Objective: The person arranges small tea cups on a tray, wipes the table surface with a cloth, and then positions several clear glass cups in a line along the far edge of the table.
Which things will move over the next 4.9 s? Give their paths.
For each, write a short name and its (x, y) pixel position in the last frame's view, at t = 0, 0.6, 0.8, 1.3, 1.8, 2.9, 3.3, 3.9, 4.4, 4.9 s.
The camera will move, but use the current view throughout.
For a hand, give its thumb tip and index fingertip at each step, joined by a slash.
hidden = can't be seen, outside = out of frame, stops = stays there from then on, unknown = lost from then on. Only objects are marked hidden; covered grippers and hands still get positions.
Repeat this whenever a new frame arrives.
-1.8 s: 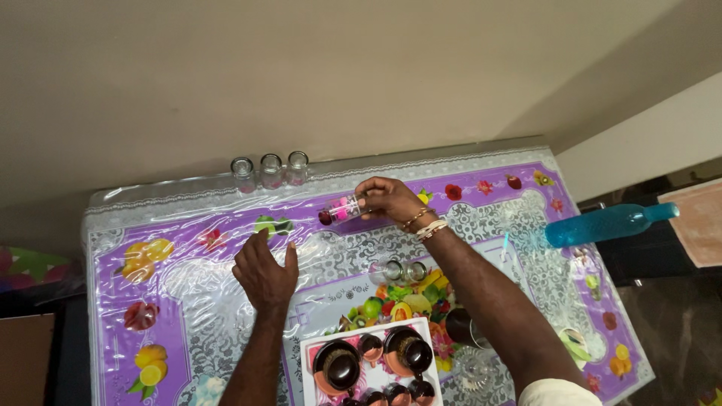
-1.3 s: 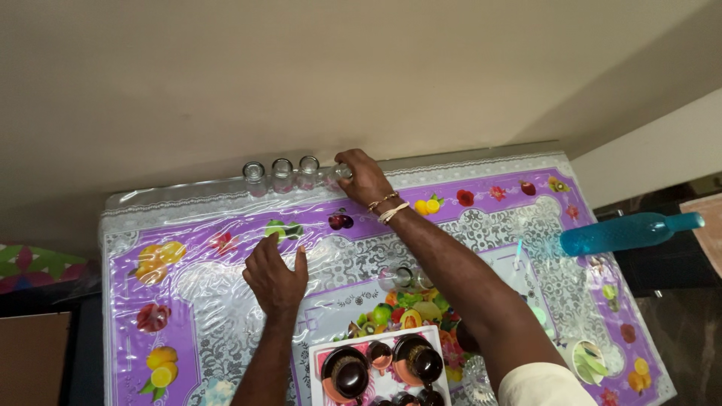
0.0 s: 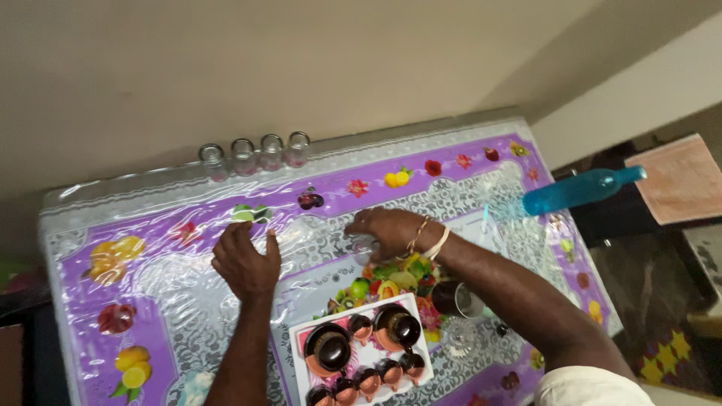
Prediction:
small clear glass with pink print: (362, 247) (355, 223) (358, 230) (350, 214) (335, 191) (347, 155) (346, 152) (327, 142) stops
right hand: (373, 263)/(345, 230) (359, 239)/(345, 206) (362, 230)/(340, 216) (352, 229)/(327, 197) (324, 206)/(329, 177) (350, 144)/(349, 147) (343, 160)/(351, 142) (325, 149)/(328, 125) (332, 153)/(341, 126) (403, 261)/(387, 233)

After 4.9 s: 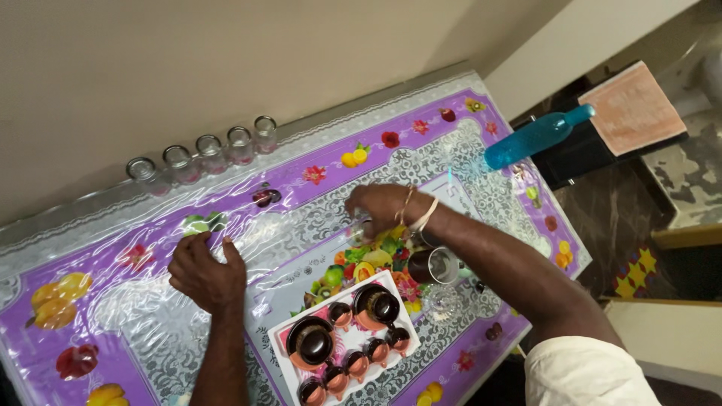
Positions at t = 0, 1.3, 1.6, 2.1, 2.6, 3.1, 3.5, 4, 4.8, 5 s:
small clear glass with pink print: (361, 218) (302, 144) (304, 144) (300, 131) (288, 123) stops
right hand: (371, 239)/(351, 214) (315, 154)/(296, 145) (319, 152)/(298, 141) (298, 134)/(305, 114) (291, 128)/(290, 108) (294, 127)/(290, 111) (315, 134)/(306, 114) (412, 239)/(410, 225) (433, 254)/(438, 231) (419, 246)/(418, 215)

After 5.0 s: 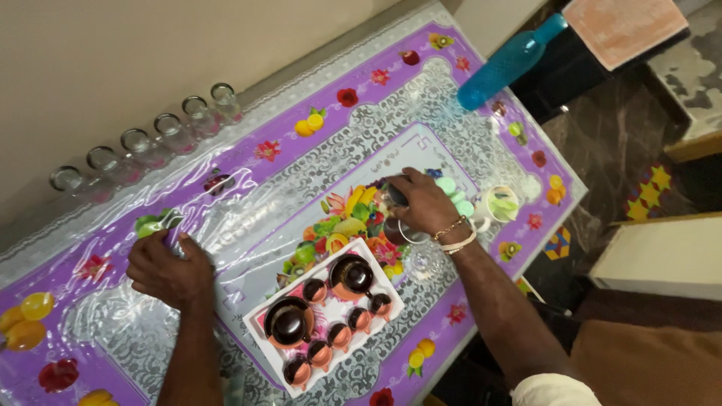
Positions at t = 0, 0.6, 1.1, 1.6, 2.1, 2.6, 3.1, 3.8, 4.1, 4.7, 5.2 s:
black mug with white interior: (405, 228) (405, 228) (405, 228) (405, 228) (406, 222) (405, 223) (331, 159) (281, 80) (275, 81) (267, 81) (263, 78)
round black lid with blue dot: (396, 192) (395, 185) (370, 175) (376, 174) stops
left hand: (184, 241)/(166, 237) (185, 237)/(168, 235) (181, 238)/(168, 243) (182, 242)/(170, 241) (174, 242)/(158, 249) (183, 240)/(169, 239) (191, 234)/(171, 233) stops
right hand: (394, 213)/(389, 179) (397, 195)/(393, 170) (366, 186)/(362, 158) (374, 249)/(366, 225) (406, 238)/(435, 198) (399, 241)/(415, 197) (324, 173)/(335, 122) (267, 95)/(277, 52) (265, 96)/(275, 52) (271, 100)/(278, 53) (262, 97)/(275, 52)

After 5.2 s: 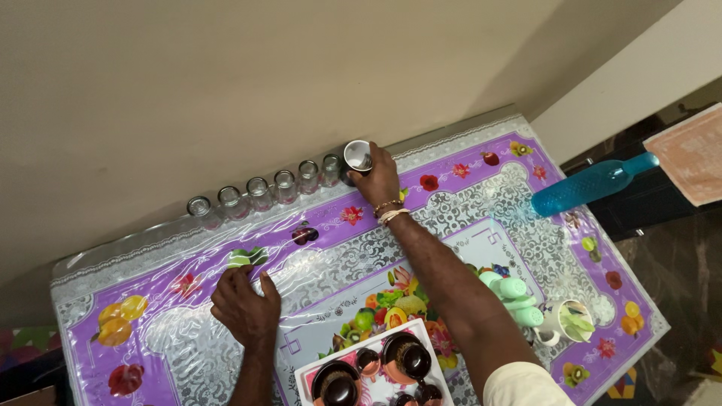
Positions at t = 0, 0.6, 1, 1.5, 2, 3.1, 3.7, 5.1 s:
white mug with green contents: (571, 321) (571, 321) (571, 321) (571, 321) (571, 321) (562, 316) (566, 277) (401, 147)
left hand: (264, 276)/(246, 269) (265, 278)/(247, 270) (260, 283)/(245, 277) (250, 288)/(237, 289) (247, 282)/(234, 287) (248, 288)/(235, 285) (261, 284)/(249, 283) (270, 281)/(252, 274)
right hand: (350, 174)/(371, 143) (349, 175)/(370, 143) (393, 189)/(398, 159) (501, 283)/(503, 257) (448, 301)/(461, 269) (540, 316)/(582, 296) (545, 282)/(584, 246) (392, 162)/(400, 127)

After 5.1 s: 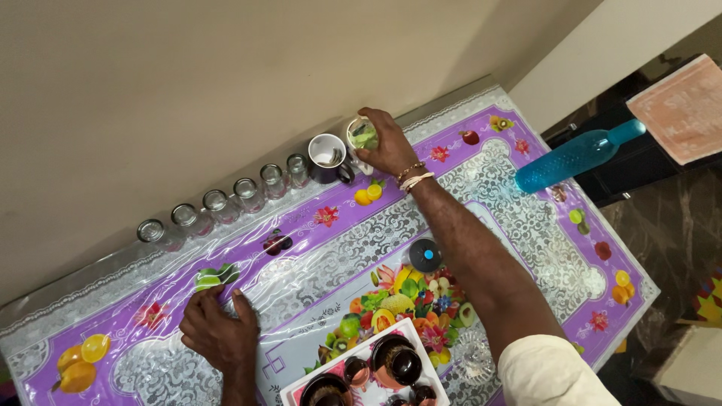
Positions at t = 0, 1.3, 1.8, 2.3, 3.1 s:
left hand: (238, 296)/(217, 291) (235, 294)/(214, 289) (235, 296)/(214, 290) (235, 297)/(215, 292) (223, 300)/(209, 300)
right hand: (357, 152)/(361, 111) (340, 171)/(348, 172) (340, 172)/(346, 172) (339, 180)/(347, 171) (436, 275)/(438, 253)

